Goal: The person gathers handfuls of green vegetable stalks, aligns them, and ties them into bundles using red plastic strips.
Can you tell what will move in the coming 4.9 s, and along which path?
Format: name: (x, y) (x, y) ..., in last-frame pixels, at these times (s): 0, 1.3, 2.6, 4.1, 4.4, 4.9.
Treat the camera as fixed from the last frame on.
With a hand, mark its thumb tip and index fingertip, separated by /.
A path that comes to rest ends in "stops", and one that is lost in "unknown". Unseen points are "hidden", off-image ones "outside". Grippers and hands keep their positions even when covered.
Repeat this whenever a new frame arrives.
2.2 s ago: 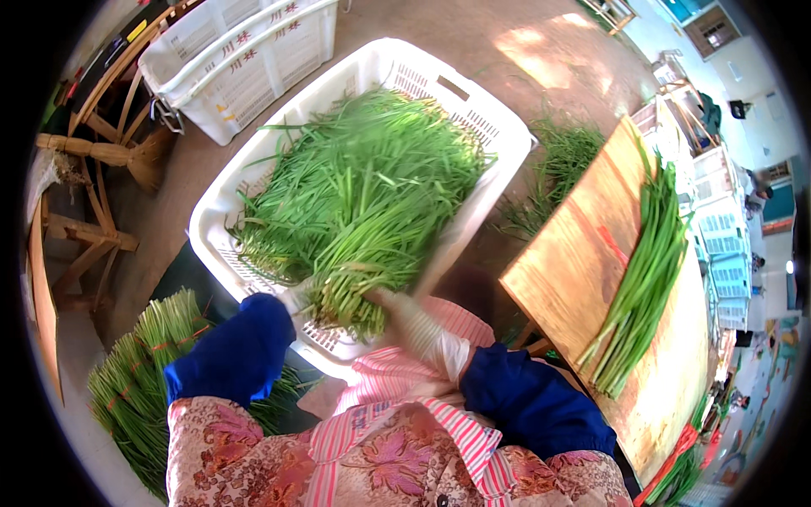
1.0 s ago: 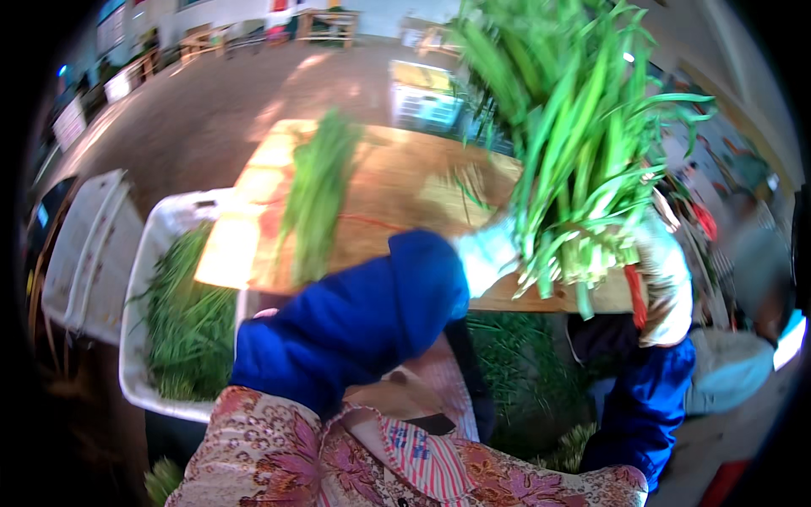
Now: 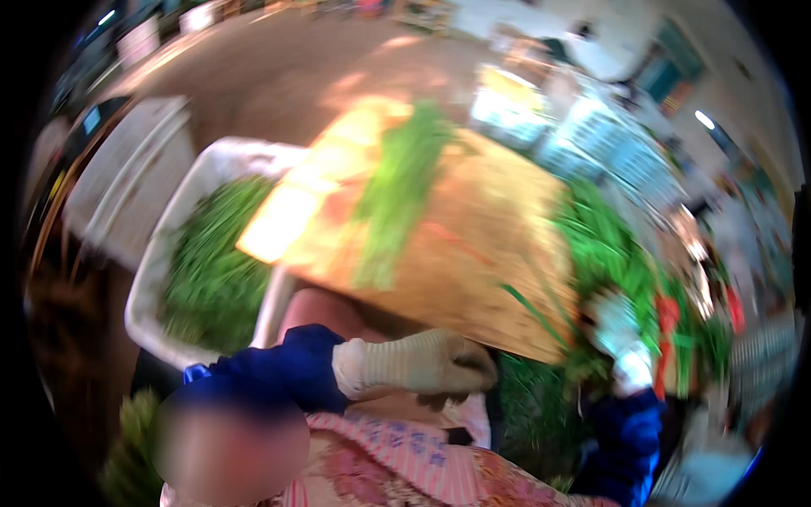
large bunch of green stalks: (606, 260) (613, 295) stops
small handful of green stalks: hidden (199, 228) (104, 296) (557, 276) (548, 287) (553, 296)
left hand: (480, 382)/(483, 378) (211, 254)/(194, 229) (134, 286)/(148, 273) (567, 308)/(577, 302) (561, 287)/(576, 288) (564, 293)/(592, 315)
right hand: (586, 326)/(589, 316) (600, 318)/(599, 317) (544, 296)/(548, 295) (548, 381)/(560, 381) (548, 428)/(553, 424) (540, 378)/(538, 370)

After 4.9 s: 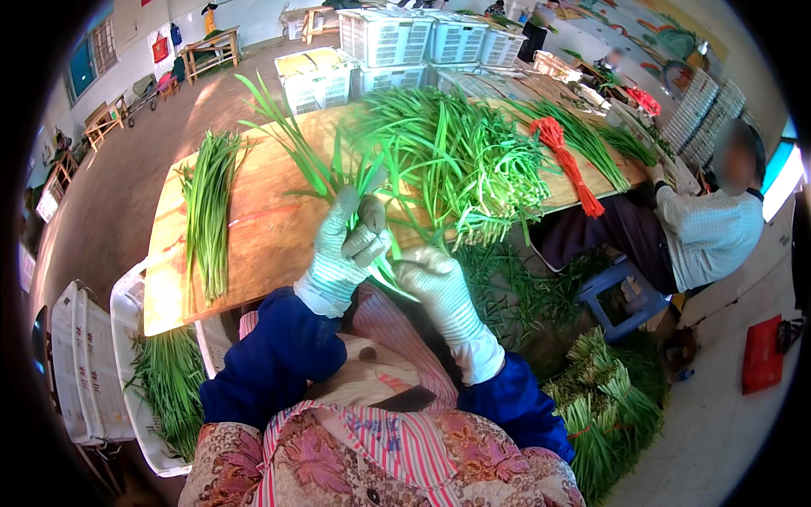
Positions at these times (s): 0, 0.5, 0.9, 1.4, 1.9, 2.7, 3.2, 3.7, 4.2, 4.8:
large bunch of green stalks: (459, 158) (459, 158) (459, 158) (459, 158) (459, 158) (459, 158) (459, 158) (459, 158) (444, 144) (457, 165)
small handful of green stalks: (336, 196) (320, 189) (269, 140) (213, 146) (179, 123) (212, 198) hidden hidden hidden hidden
left hand: (339, 186)/(385, 182) (356, 200)/(379, 180) (300, 140)/(311, 138) (230, 116)/(242, 116) (191, 62)/(197, 59) (240, 235)/(242, 223) (222, 230)/(228, 216) (347, 183)/(342, 183) (416, 138)/(417, 150) (399, 130)/(391, 144)
right hand: (399, 269)/(395, 264) (430, 291)/(434, 260) (335, 260)/(331, 262) (240, 233)/(249, 230) (182, 196)/(194, 198) (276, 244)/(273, 234) (549, 163)/(539, 160) (544, 152)/(546, 162) (459, 178)/(474, 148) (560, 145)/(553, 161)

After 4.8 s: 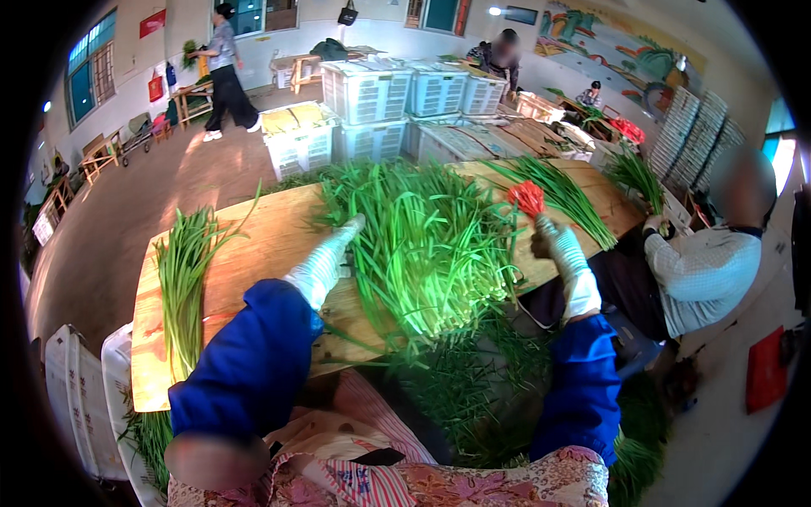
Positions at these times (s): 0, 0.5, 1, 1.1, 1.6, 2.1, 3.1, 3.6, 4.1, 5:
large bunch of green stalks: (424, 251) (401, 259) (404, 258) (405, 258) (408, 222) (407, 162) (489, 207) (552, 254) (466, 256) (385, 227)
left hand: (360, 221)/(357, 229) (362, 236)/(357, 221) (355, 194)/(362, 197) (364, 194)/(381, 196) (406, 154)/(403, 143) (411, 142)/(422, 103) (534, 140)/(535, 105) (563, 184)/(569, 171) (445, 142)/(469, 139) (333, 129)/(343, 126)
right hand: (536, 216)/(529, 231) (455, 238)/(463, 227) (433, 190)/(432, 200) (419, 192)/(409, 201) (414, 145)/(411, 123) (414, 102)/(410, 60) (483, 124)/(486, 104) (567, 194)/(547, 178) (634, 235)/(612, 224) (505, 318)/(506, 308)

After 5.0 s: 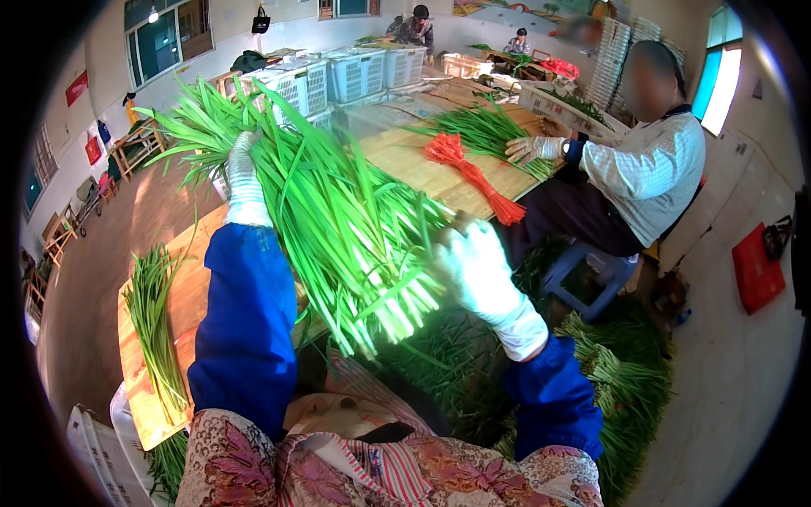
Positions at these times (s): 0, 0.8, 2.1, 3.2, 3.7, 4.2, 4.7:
large bunch of green stalks: (323, 209) (319, 201) (285, 237) (301, 245) (292, 226) (276, 232) (274, 229)
left hand: (252, 132)/(263, 127) (256, 135)/(256, 134) (189, 178)/(212, 163) (211, 184)/(233, 172) (211, 161)/(229, 148) (179, 171)/(201, 148) (167, 182)/(195, 147)
right hand: (445, 264)/(443, 254) (421, 249)/(397, 223) (466, 296)/(480, 265) (520, 289)/(514, 286) (391, 280)/(387, 273) (459, 334)/(446, 320) (400, 220)/(415, 225)

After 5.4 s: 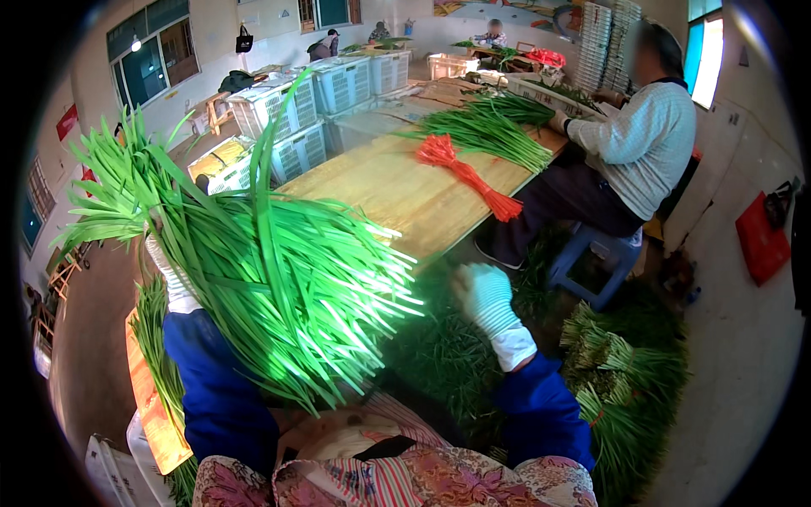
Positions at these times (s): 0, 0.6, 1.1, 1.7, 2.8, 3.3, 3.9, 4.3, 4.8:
large bunch of green stalks: (260, 264) (263, 269) (264, 276) (257, 274) (261, 277) (271, 271) (270, 264) (267, 263) (274, 235)
left hand: (148, 220)/(171, 181) (158, 240)/(181, 201) (153, 230)/(176, 191) (148, 226)/(170, 189) (156, 218)/(180, 187) (176, 198)/(194, 189) (183, 210)/(195, 207) (182, 212)/(198, 207) (185, 161)/(197, 158)
right hand: (454, 284)/(461, 281) (461, 310)/(470, 305) (446, 266)/(453, 257) (439, 259)/(450, 256) (447, 277)/(439, 255) (410, 331)/(410, 294) (468, 327)/(480, 299) (370, 363)/(361, 357) (396, 320)/(417, 200)

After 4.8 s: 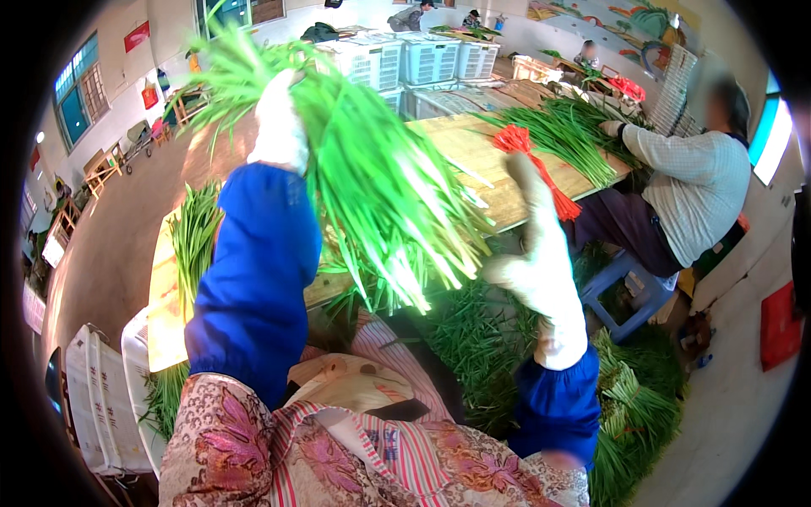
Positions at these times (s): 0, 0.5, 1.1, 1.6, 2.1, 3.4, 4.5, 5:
large bunch of green stalks: (361, 165) (418, 160) (387, 189) (383, 170) (375, 162) (411, 165) stops
medium bunch of tangled green stalks: hidden (384, 287) (384, 287) (347, 227) (344, 233) (328, 212) (294, 249) (292, 253)
left hand: (296, 71)/(306, 73) (386, 36)/(364, 54) (338, 103)/(331, 108) (339, 228)/(323, 225) (369, 246)/(358, 224) (377, 257)/(368, 256) (281, 245)/(278, 240) (282, 222)/(296, 219)
right hand: (469, 265)/(517, 165) (490, 208)/(478, 130) (437, 214)/(446, 168) (399, 241)/(411, 214) (375, 190)/(354, 165) (440, 211)/(436, 194) (322, 248)/(335, 234) (282, 212)/(309, 208)

